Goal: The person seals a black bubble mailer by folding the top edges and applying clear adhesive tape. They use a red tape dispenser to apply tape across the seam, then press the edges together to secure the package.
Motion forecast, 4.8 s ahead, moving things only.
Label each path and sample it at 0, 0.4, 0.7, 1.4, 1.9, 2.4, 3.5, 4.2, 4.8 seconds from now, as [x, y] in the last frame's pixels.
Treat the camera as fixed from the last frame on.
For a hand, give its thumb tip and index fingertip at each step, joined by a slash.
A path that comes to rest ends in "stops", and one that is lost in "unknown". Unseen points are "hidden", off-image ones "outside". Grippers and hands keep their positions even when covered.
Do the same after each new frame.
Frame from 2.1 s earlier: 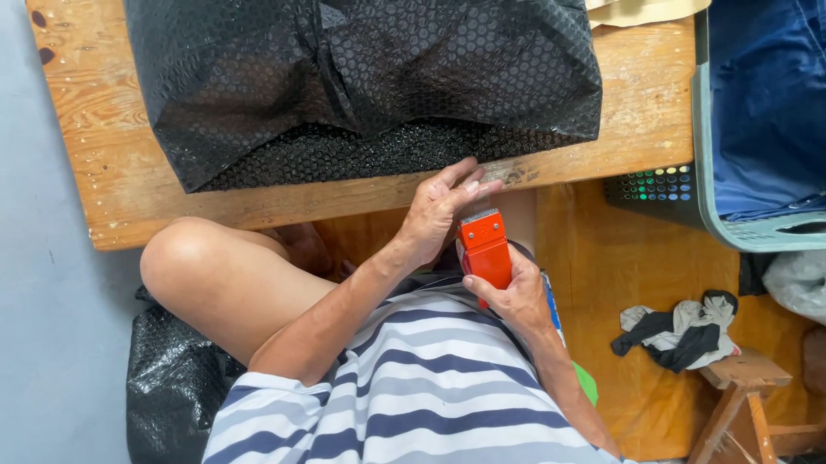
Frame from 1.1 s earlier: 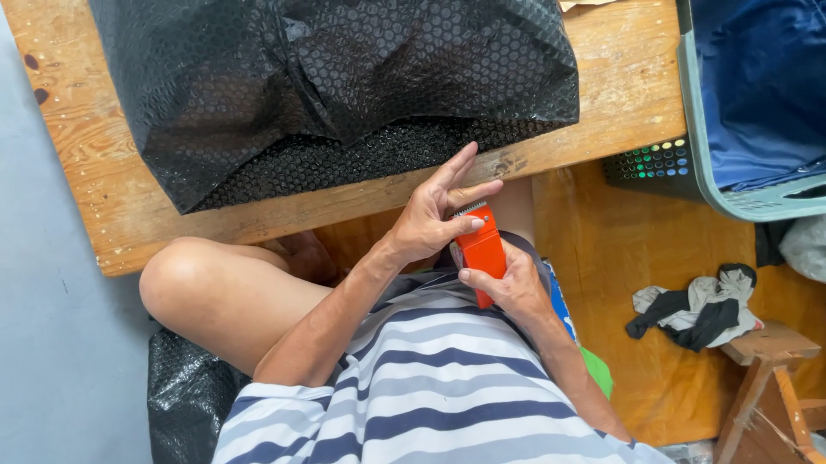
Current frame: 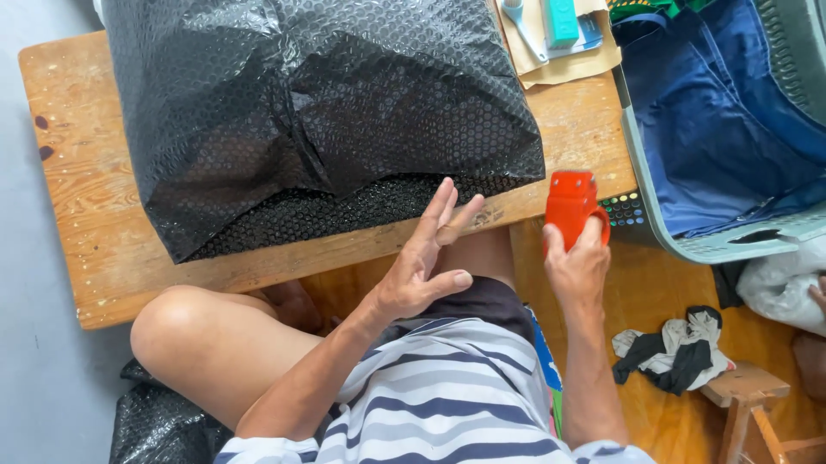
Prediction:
red tape dispenser: [573, 211] [571, 125] [576, 137] [576, 137] [576, 137] [576, 137] [576, 137] [576, 137] [576, 131]
black bubble mailer: [323, 116] [323, 116] [323, 116] [323, 116] [323, 116] [323, 116] [331, 135] [330, 121] [329, 127]
piece of clear tape: hidden hidden [474, 210] [491, 260] [576, 236] [581, 219] hidden hidden hidden
left hand: [475, 278]/[452, 178] [377, 228]/[432, 164] [387, 229]/[437, 171] [498, 320]/[494, 213] [480, 292]/[509, 233] [427, 462]/outside [436, 167]/[441, 161] [434, 145]/[431, 140] [456, 192]/[447, 180]
right hand: [550, 229]/[575, 226] [548, 155]/[574, 136] [507, 208]/[497, 198] [501, 254]/[510, 251] [588, 232]/[599, 234] [594, 208]/[600, 213] [564, 205]/[574, 204] [483, 179]/[529, 150] [552, 156]/[578, 145]

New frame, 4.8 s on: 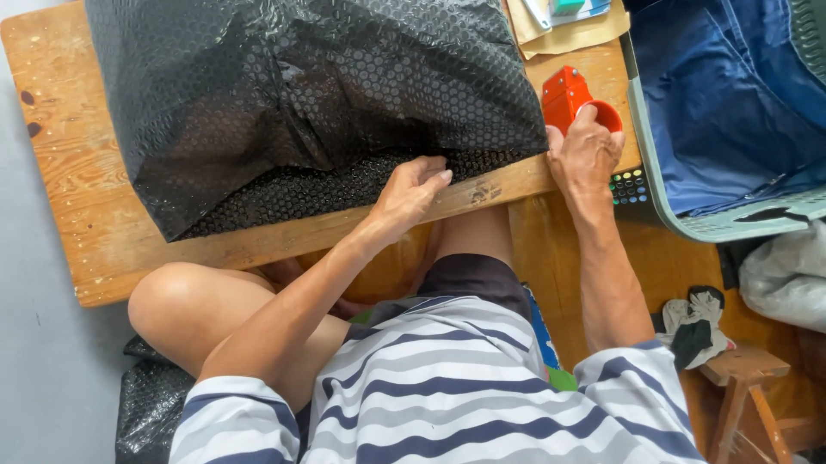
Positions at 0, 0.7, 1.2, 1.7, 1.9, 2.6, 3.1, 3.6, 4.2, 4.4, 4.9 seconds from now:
red tape dispenser: [576, 106] [495, 270] [477, 271] [476, 280] [474, 283] [478, 282] [478, 282] [478, 285] [556, 224] [598, 132] [575, 93]
left hand: [448, 170]/[441, 158] [452, 204]/[473, 208] [462, 216]/[465, 206] [463, 221]/[460, 201] [463, 222]/[460, 201] [425, 192]/[459, 183] [476, 247]/[466, 178] [482, 257]/[494, 207] [489, 250]/[488, 158] [456, 217]/[461, 148] [448, 213]/[459, 144]
right hand: [550, 132]/[577, 121] [486, 283]/[490, 272] [463, 285]/[468, 274] [459, 297]/[463, 285] [460, 304]/[468, 287] [457, 303]/[461, 293] [463, 303]/[470, 286] [459, 300]/[463, 290] [536, 235]/[557, 239] [569, 155]/[593, 146] [584, 115]/[600, 96]

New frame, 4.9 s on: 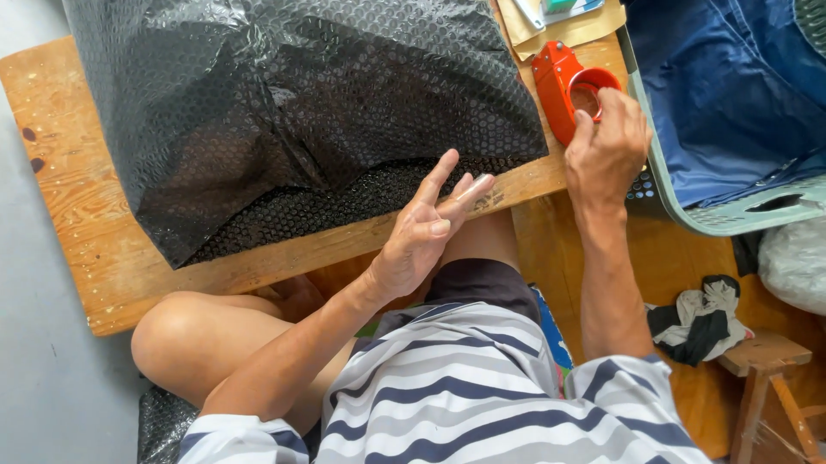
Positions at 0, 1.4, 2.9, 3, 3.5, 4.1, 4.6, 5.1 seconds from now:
piece of clear tape: [478, 188] [496, 222] [610, 205] hidden hidden hidden hidden hidden
left hand: [447, 227]/[454, 155] [497, 294]/[492, 185] [489, 265]/[494, 198] [488, 265]/[495, 199] [487, 258]/[493, 198] [484, 254]/[492, 196] stops
right hand: [582, 113]/[597, 93] [508, 217]/[517, 210] [620, 192]/[653, 184] [618, 192]/[655, 178] [623, 177]/[646, 150] [619, 174]/[643, 152] [626, 173]/[646, 153] [627, 175]/[647, 153]

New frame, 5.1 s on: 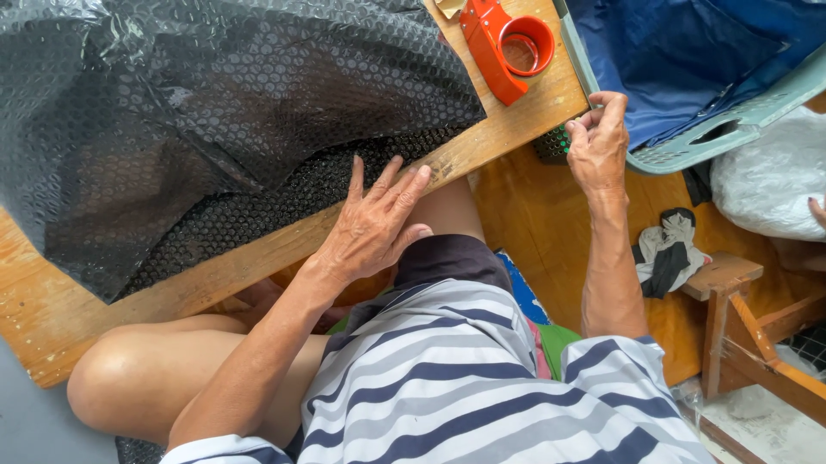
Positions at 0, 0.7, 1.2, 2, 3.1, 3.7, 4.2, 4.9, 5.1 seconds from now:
black bubble mailer: [230, 129] [230, 129] [230, 129] [230, 129] [219, 99] [204, 94] [214, 109] stops
left hand: [434, 229]/[431, 168] [432, 228]/[427, 166] [430, 226]/[425, 165] [428, 223]/[422, 163] [303, 128]/[304, 117] [208, 169]/[220, 178] [249, 153]/[247, 167] [240, 146]/[241, 159] [242, 145]/[241, 155]
right hand: [574, 124]/[590, 99] [567, 122]/[585, 96] [574, 126]/[587, 102] [572, 119]/[588, 98] [319, 143]/[321, 116] [295, 131]/[314, 139] [298, 166]/[308, 171] [294, 173]/[300, 170] [278, 155]/[284, 155]

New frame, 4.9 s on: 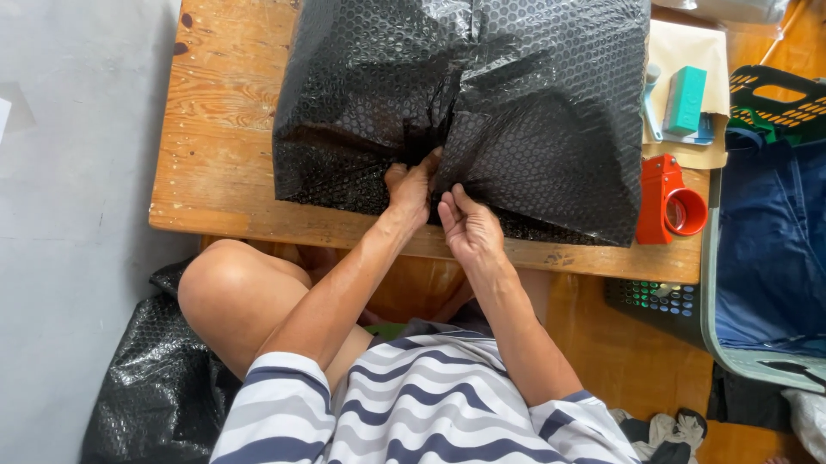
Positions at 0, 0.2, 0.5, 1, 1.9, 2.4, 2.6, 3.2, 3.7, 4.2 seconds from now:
left hand: [447, 148]/[431, 156] [445, 148]/[430, 153] [437, 166]/[411, 172] [521, 154]/[527, 159] [578, 184]/[552, 180] [554, 171]/[544, 174] [558, 168]/[548, 172] [547, 171]/[537, 168] [541, 169]/[538, 169] [537, 169]/[530, 168]
right hand: [457, 189]/[460, 190] [454, 169]/[455, 172] [455, 160]/[454, 168] [457, 163]/[456, 168] [552, 223]/[552, 234] [561, 229]/[565, 234] [561, 230]/[568, 235] [574, 237]/[604, 228] [588, 242]/[580, 233] [576, 246]/[584, 231]

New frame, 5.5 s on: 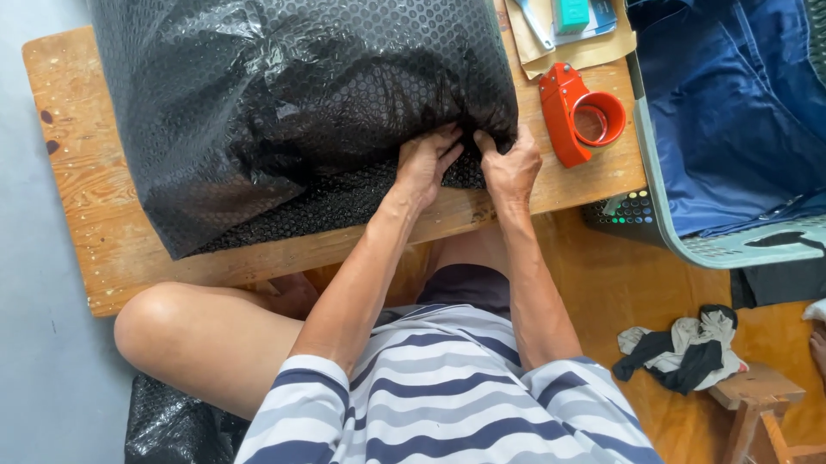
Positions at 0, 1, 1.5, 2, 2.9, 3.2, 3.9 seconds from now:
black bubble mailer: [307, 111] [326, 109] [315, 116] stops
left hand: [455, 134]/[453, 119] [373, 217]/[385, 230] [313, 158]/[310, 154] [324, 193]/[302, 161] [312, 171]/[315, 180] [319, 192]/[315, 193] [296, 127]/[374, 113]
right hand: [481, 132]/[498, 132] [468, 160]/[484, 158] [373, 174]/[388, 155] [360, 158]/[352, 162] [351, 163]/[334, 162] [345, 159]/[338, 166] [433, 152]/[436, 154]

